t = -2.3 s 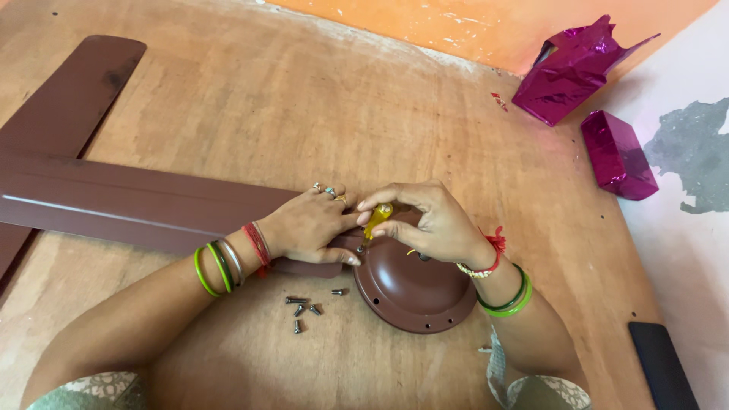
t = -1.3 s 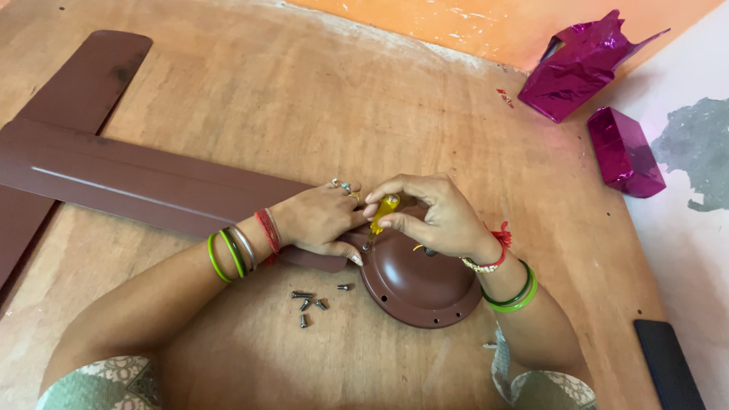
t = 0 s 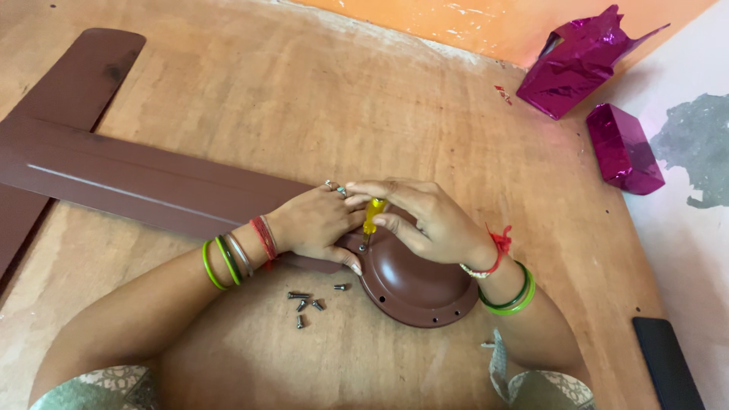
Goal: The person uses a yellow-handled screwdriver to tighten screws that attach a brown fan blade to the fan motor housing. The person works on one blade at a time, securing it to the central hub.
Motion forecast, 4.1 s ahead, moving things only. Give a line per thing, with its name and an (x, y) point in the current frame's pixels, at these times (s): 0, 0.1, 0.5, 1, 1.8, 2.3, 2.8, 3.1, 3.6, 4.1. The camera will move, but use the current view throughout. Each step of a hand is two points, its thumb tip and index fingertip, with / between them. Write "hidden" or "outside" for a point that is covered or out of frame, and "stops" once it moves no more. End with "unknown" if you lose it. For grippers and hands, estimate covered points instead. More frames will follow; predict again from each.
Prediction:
left hand: (360, 273)/(370, 213) (358, 273)/(364, 215) (357, 274)/(352, 222) (357, 273)/(356, 221) (360, 271)/(363, 212) (359, 271)/(361, 215) (360, 272)/(366, 217) (359, 273)/(359, 220) (359, 274)/(356, 224) (358, 273)/(363, 219)
right hand: (377, 218)/(352, 186) (382, 217)/(353, 195) (394, 221)/(361, 208) (381, 217)/(366, 203) (381, 215)/(364, 194) (381, 215)/(363, 195) (381, 218)/(360, 201) (393, 220)/(366, 210) (388, 227)/(365, 219) (384, 221)/(367, 203)

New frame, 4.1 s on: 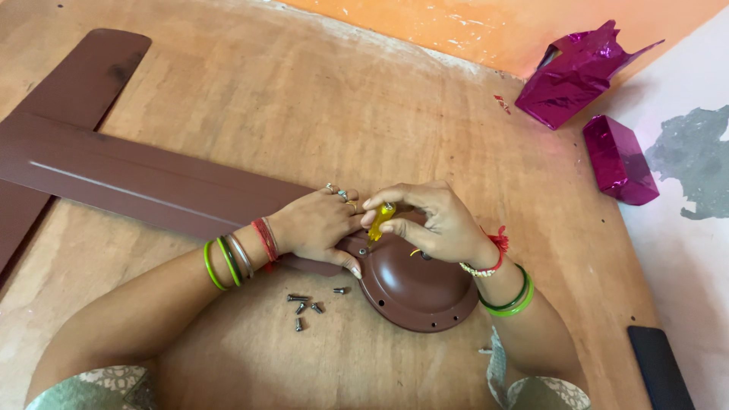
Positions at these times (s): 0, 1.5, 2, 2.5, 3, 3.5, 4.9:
right hand: (385, 224)/(369, 206) (375, 233)/(374, 205) (374, 236)/(376, 210) (374, 230)/(375, 205) (383, 221)/(359, 196) (389, 218)/(367, 207) (391, 219)/(366, 208)

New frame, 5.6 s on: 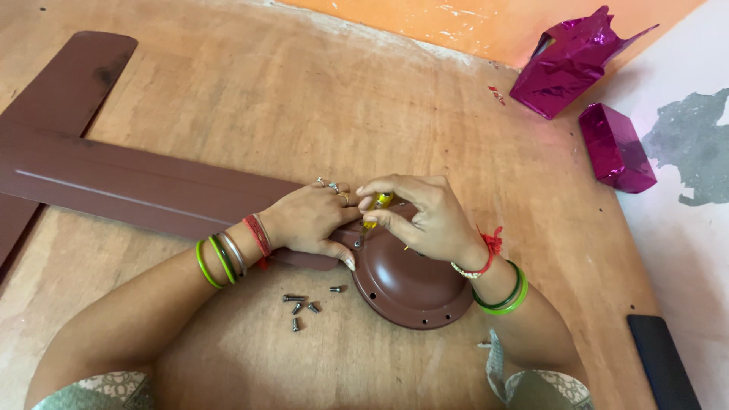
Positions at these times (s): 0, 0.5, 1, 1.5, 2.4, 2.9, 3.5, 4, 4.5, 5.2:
right hand: (373, 211)/(363, 192) (370, 214)/(363, 197) (365, 220)/(357, 196) (380, 219)/(358, 201) (373, 218)/(356, 193) (373, 215)/(355, 189) (372, 219)/(354, 184) (373, 213)/(357, 170) (374, 213)/(356, 171) (372, 217)/(352, 185)

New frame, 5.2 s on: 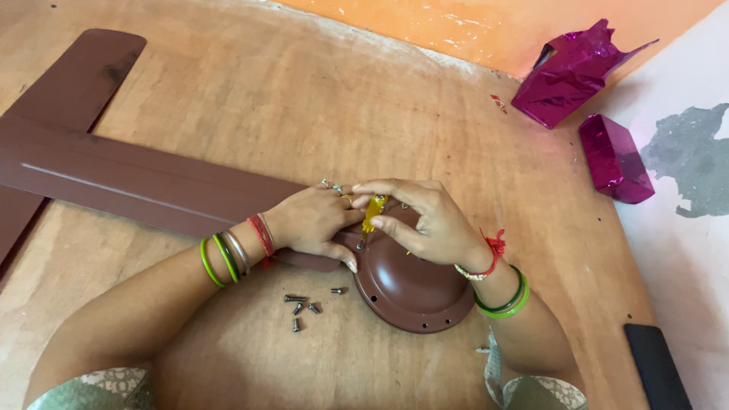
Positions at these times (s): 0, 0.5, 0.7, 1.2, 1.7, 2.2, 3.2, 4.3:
right hand: (376, 220)/(358, 188) (377, 216)/(363, 181) (378, 215)/(364, 176) (378, 214)/(366, 173) (377, 216)/(366, 179) (375, 217)/(362, 190) (373, 218)/(356, 191) (378, 210)/(363, 185)

